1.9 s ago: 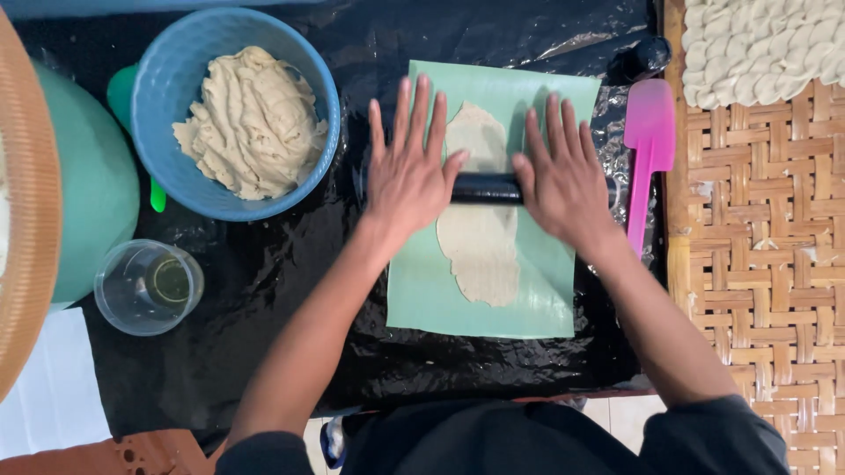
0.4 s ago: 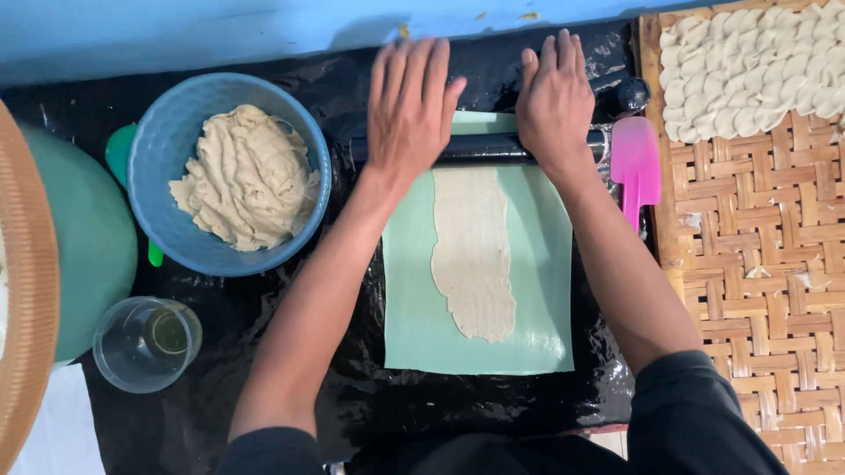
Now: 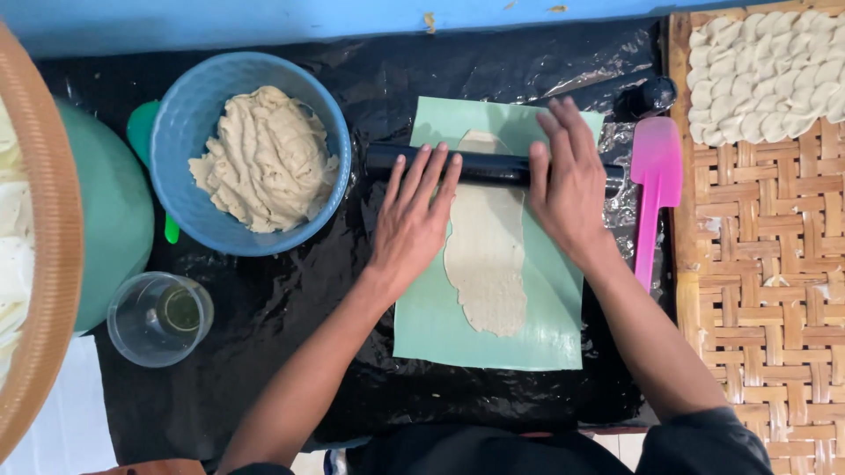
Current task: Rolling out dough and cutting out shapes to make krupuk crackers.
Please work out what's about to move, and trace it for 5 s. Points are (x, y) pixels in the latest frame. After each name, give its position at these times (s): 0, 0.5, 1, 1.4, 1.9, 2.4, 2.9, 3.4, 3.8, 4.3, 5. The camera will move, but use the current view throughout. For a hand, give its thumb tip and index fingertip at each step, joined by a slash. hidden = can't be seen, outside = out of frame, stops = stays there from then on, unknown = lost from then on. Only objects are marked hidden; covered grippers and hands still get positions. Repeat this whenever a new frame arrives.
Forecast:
black rolling pin: (494, 170) (500, 123) (516, 91) (502, 122) (500, 186) (504, 164) (508, 222) (505, 255) (498, 260) (499, 292) (500, 335)
left hand: (450, 199)/(456, 158) (486, 103)/(465, 46) (471, 113)/(475, 63) (468, 151)/(462, 103) (476, 246)/(451, 188) (475, 117)/(444, 69) (477, 251)/(453, 195) (477, 259)/(467, 217) (470, 249)/(448, 201) (460, 324)/(451, 274) (446, 344)/(450, 318)
right hand: (539, 144)/(543, 117) (521, 100)/(536, 63) (572, 14)/(573, 43) (526, 73)/(539, 63) (527, 220)/(543, 167) (537, 115)/(555, 74) (542, 245)/(570, 193) (549, 235)/(561, 206) (538, 242)/(556, 197) (539, 326)/(562, 280) (548, 358)/(562, 323)

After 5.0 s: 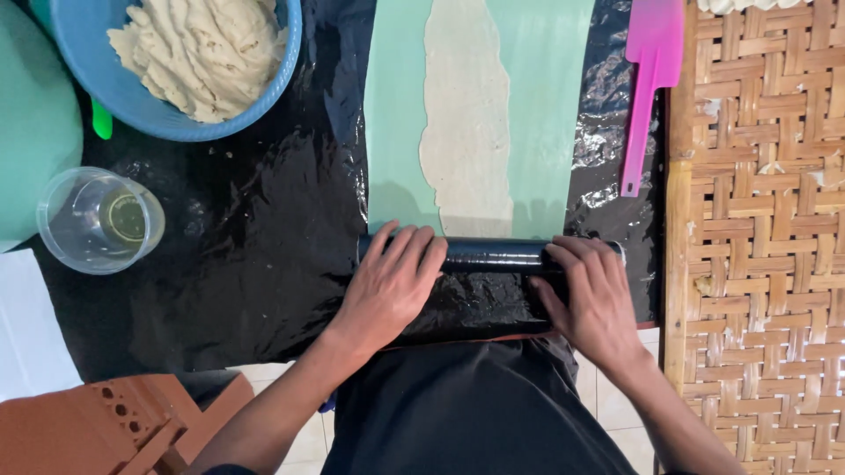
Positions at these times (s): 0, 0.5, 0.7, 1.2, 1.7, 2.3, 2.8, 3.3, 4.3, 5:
black rolling pin: (491, 255) (491, 212) (485, 230) (492, 252) (416, 92) (369, 99) (335, 119) stops
pink spatula: (647, 77) (647, 77) (647, 77) (647, 77) (647, 77) (693, 64) (464, 121) (137, 83) outside (188, 40)
light green plastic sheet: (473, 108) (473, 108) (473, 108) (473, 108) (494, 101) (506, 158) stops
left hand: (432, 266)/(436, 238) (456, 237)/(438, 169) (458, 264)/(433, 197) (433, 273)/(441, 237) (391, 203)/(355, 167) (374, 180)/(332, 154) (420, 190)/(391, 144) (158, 77)/(142, 72) outside (222, 0)/(212, 20)
right hand: (540, 277)/(558, 241) (534, 207)/(552, 162) (528, 245)/(554, 194) (533, 295)/(553, 255) (582, 242)/(604, 221) (652, 160)/(684, 158) (513, 213)/(527, 198) (280, 26)/outside (279, 77)/outside (287, 77)/(337, 1)

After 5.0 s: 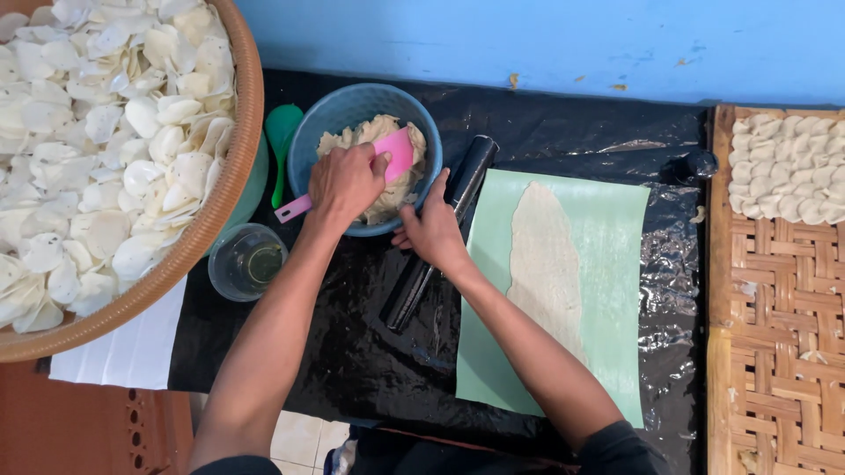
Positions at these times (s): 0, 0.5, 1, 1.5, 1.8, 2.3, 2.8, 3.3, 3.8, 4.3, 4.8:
black rolling pin: (442, 232) (442, 232) (442, 232) (442, 232) (442, 232) (442, 232) (442, 232) (442, 232) (442, 232) (442, 232) (457, 214)
pink spatula: (359, 172) (394, 205) (467, 236) (474, 250) (467, 259) (470, 243) (479, 249) (483, 256) (460, 256) (379, 211) (369, 187)
small lump of dough: hidden (441, 153) (501, 194) (505, 202) (505, 209) (512, 210) (520, 209) (507, 202) (530, 221) stops
left hand: (387, 156)/(373, 164) (402, 191)/(397, 201) (463, 254)/(461, 237) (478, 272)/(485, 224) (467, 280)/(474, 234) (476, 254)/(471, 230) (481, 273)/(477, 229) (487, 275)/(501, 234) (467, 288)/(479, 239) (395, 236)/(389, 206) (441, 264)/(420, 226)
right hand: (406, 206)/(451, 170) (479, 196)/(479, 194) (601, 187)/(612, 198) (598, 188)/(609, 198) (600, 187)/(611, 199) (602, 188)/(613, 200) (600, 188)/(611, 200) (599, 187)/(610, 198) (603, 189)/(614, 199) (623, 195)/(634, 206) (621, 199)/(629, 206)

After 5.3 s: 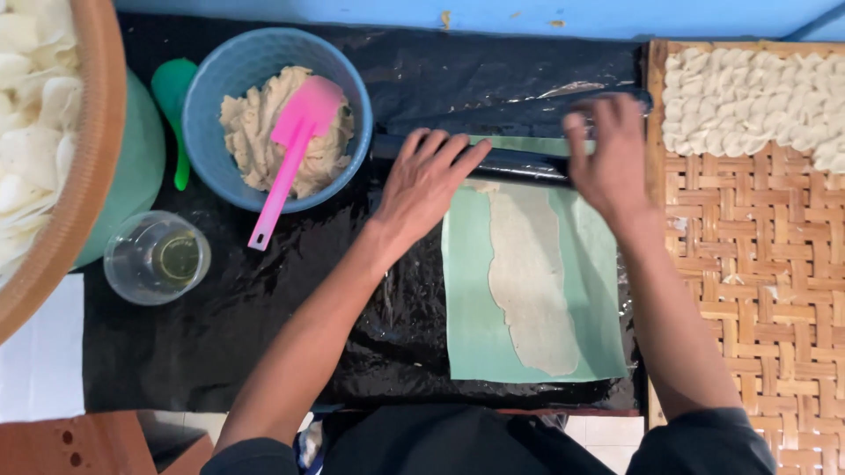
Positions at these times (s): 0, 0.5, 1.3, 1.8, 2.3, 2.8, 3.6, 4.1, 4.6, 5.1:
black rolling pin: (494, 162) (483, 171) (477, 211) (490, 205) (493, 155) (499, 145) (497, 192) (507, 152) (501, 186) (503, 151)
left hand: (444, 173)/(483, 137) (466, 194)/(457, 133) (442, 245)/(443, 195) (449, 221)/(450, 183) (463, 167)/(463, 113) (457, 164)/(461, 121) (455, 213)/(459, 169) (483, 134)/(469, 90) (447, 199)/(449, 163) (455, 170)/(463, 124)
right hand: (573, 119)/(580, 110) (541, 149)/(563, 106) (539, 241)/(532, 200) (548, 215)/(556, 187) (537, 149)/(539, 116) (569, 111)/(580, 88) (544, 204)/(576, 162) (557, 121)/(583, 87) (553, 173)/(578, 135) (567, 134)/(581, 109)

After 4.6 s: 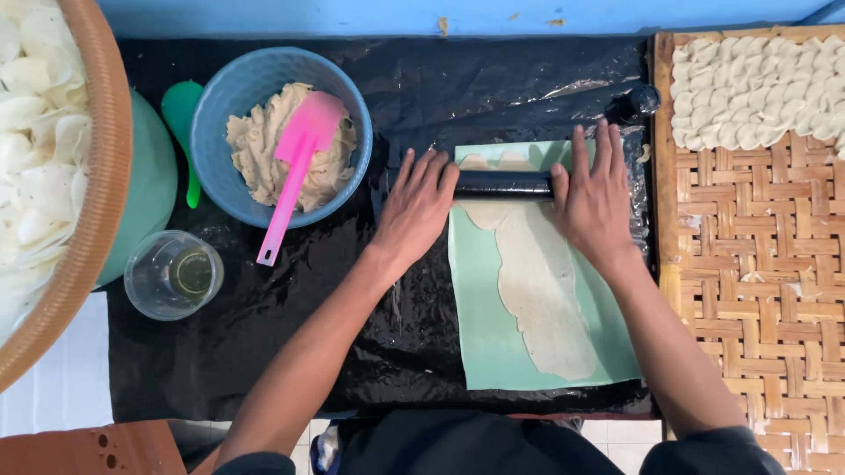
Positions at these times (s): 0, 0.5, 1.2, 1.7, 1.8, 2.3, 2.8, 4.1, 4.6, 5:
black rolling pin: (504, 185) (504, 149) (505, 174) (507, 183) (504, 176) (505, 140) (510, 171) (521, 189) (524, 223) (521, 241)
left hand: (450, 201)/(450, 165) (456, 172)/(461, 126) (442, 208)/(460, 166) (452, 196)/(459, 164) (453, 189)/(459, 156) (462, 163)/(457, 104) (448, 217)/(455, 168) (492, 243)/(460, 152) (490, 303)/(463, 224) (459, 255)/(452, 222)
right hand: (557, 169)/(582, 128) (569, 128)/(583, 101) (549, 199)/(574, 153) (543, 189)/(564, 163) (543, 175)/(561, 152) (547, 137)/(573, 88) (550, 214)/(562, 166) (562, 195)/(590, 148) (565, 269)/(579, 224) (572, 281)/(571, 252)

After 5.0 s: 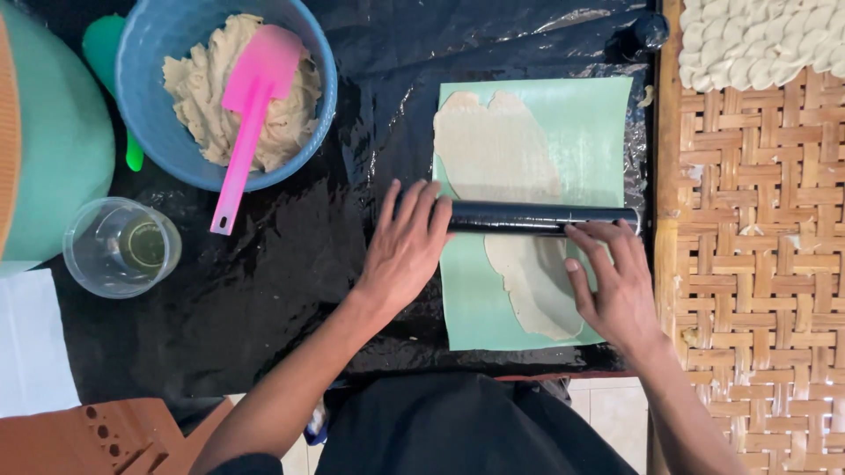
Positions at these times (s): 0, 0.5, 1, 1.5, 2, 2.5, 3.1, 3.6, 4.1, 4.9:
black rolling pin: (518, 218) (519, 163) (522, 200) (517, 236) (521, 152) (519, 149) (512, 217) (515, 234) (372, 150) (388, 173)
pink spatula: (253, 112) (253, 112) (253, 112) (253, 112) (253, 112) (253, 112) (253, 112) (253, 112) (253, 112) (242, 138)
light green plastic sheet: (531, 214) (531, 214) (531, 214) (531, 214) (523, 186) stops
left hand: (450, 233)/(441, 198) (462, 192)/(456, 146) (484, 259)/(458, 186) (457, 252)/(461, 217) (451, 186)/(447, 147) (482, 138)/(456, 78) (464, 264)/(458, 212) (458, 263)/(457, 228) (373, 223)/(341, 206) (235, 158)/(224, 141)
right hand: (572, 260)/(571, 229) (576, 130)/(591, 93) (570, 223)/(598, 173) (626, 317)/(625, 268) (585, 321)/(607, 273) (574, 111)/(605, 64) (557, 264)/(581, 216) (595, 262)/(600, 236) (568, 250)/(573, 225) (348, 132)/(375, 77)

